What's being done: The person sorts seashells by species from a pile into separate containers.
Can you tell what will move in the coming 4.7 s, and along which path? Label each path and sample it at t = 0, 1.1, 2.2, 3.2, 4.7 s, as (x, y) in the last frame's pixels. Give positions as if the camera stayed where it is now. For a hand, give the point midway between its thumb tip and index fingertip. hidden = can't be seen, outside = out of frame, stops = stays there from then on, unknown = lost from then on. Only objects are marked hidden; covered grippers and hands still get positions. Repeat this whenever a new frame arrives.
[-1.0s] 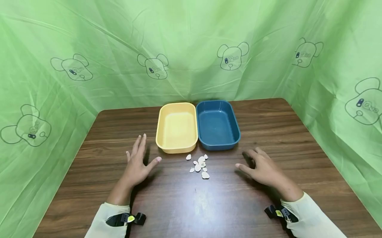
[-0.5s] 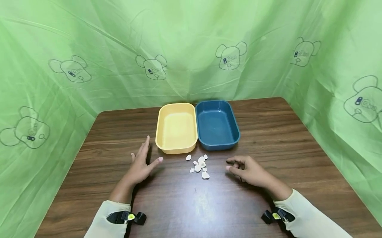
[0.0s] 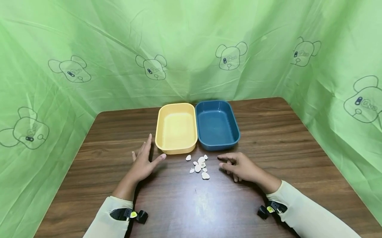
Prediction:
right hand: (218, 163) (206, 158) (204, 158) (204, 159) (207, 163)

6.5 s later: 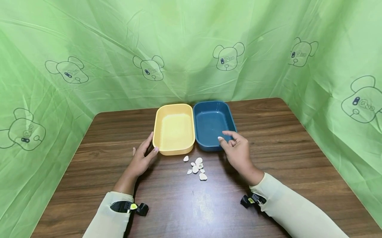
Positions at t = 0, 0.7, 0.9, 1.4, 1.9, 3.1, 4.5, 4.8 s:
right hand: (219, 137) (213, 143) (208, 150) (202, 165) (205, 173) stops

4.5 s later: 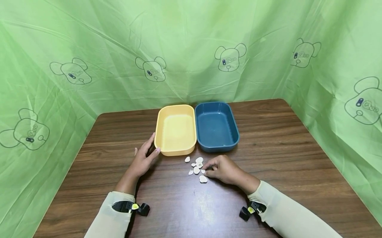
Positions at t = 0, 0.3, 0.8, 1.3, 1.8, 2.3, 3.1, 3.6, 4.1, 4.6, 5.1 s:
small white seashell: (204, 171) (204, 171) (206, 169) (206, 162) (206, 154) (212, 142) (215, 145) hidden hidden hidden hidden
right hand: (203, 174) (204, 173) (205, 171) (205, 165) (206, 157) (210, 145) (216, 132) (214, 136) (206, 143) (200, 152) (196, 162)

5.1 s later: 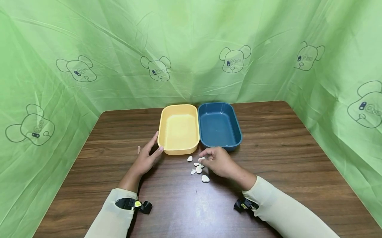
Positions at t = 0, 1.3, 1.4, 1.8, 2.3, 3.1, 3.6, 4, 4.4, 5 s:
small white seashell: (196, 164) (196, 164) (196, 164) (196, 164) (194, 162) (192, 160) (193, 158) (197, 150) (203, 142) (213, 133)
right hand: (199, 162) (193, 166) (192, 166) (193, 168) (193, 167) (191, 163) (191, 160) (196, 153) (202, 144) (211, 134)

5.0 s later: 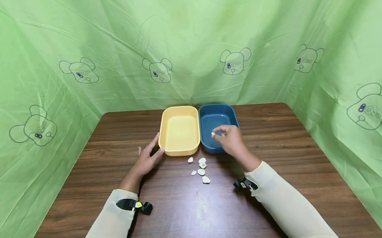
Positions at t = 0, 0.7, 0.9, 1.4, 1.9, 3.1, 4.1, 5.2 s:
small white seashell: (213, 134) (213, 147) stops
right hand: (212, 135) (214, 133) (212, 134) (208, 137) (203, 142) (195, 164) (192, 171) (192, 176)

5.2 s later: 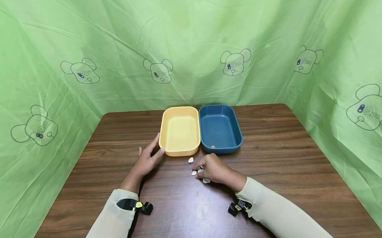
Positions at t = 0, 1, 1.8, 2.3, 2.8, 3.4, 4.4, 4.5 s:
small white seashell: (194, 173) (193, 171) (192, 166) (194, 158) (199, 151) (207, 139) (215, 147) (215, 147)
right hand: (193, 176) (192, 175) (191, 169) (192, 160) (196, 153) (206, 141) (211, 136) (211, 137)

